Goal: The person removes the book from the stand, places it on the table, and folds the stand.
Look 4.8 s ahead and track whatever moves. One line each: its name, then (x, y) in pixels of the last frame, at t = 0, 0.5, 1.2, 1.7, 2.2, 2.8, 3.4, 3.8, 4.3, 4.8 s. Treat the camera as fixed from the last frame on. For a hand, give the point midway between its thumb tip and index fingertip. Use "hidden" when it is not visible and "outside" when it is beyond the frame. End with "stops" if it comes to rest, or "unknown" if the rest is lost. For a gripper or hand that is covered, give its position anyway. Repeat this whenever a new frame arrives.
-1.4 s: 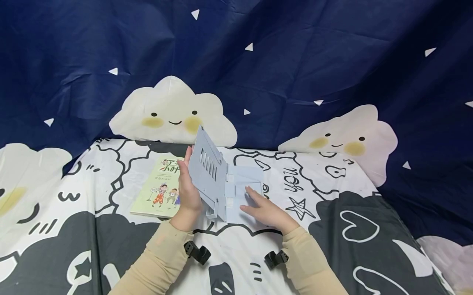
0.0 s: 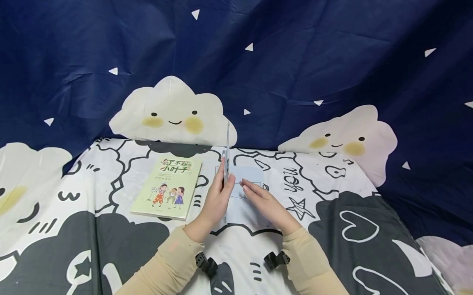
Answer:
light blue folding book stand: (231, 179) (238, 171) (246, 174) (250, 178) (253, 180) (255, 185) (253, 189) stops
left hand: (234, 166) (249, 177) unknown
right hand: (248, 183) (257, 172) (268, 165) (278, 162) (283, 165) (288, 170) (288, 178) (290, 182) (291, 183) (297, 181)

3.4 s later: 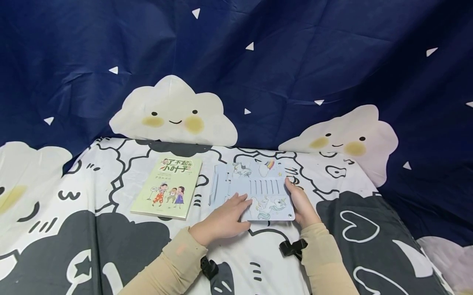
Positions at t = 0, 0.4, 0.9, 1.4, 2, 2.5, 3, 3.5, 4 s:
left hand: (255, 211) (256, 212) (253, 197) (230, 171) (222, 175) (227, 182) (228, 182) (230, 184) (232, 187)
right hand: (288, 178) (291, 182) (291, 183) (298, 181) (294, 181) (292, 184) stops

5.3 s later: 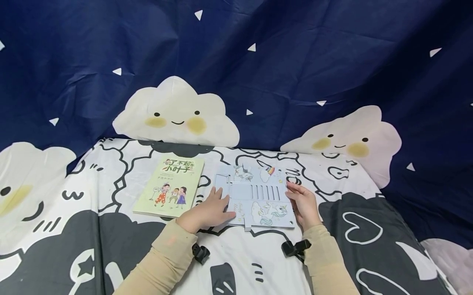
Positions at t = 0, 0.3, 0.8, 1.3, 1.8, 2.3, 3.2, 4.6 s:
left hand: (237, 205) (236, 205) (239, 202) (253, 173) (255, 171) (257, 172) (255, 193) (250, 216)

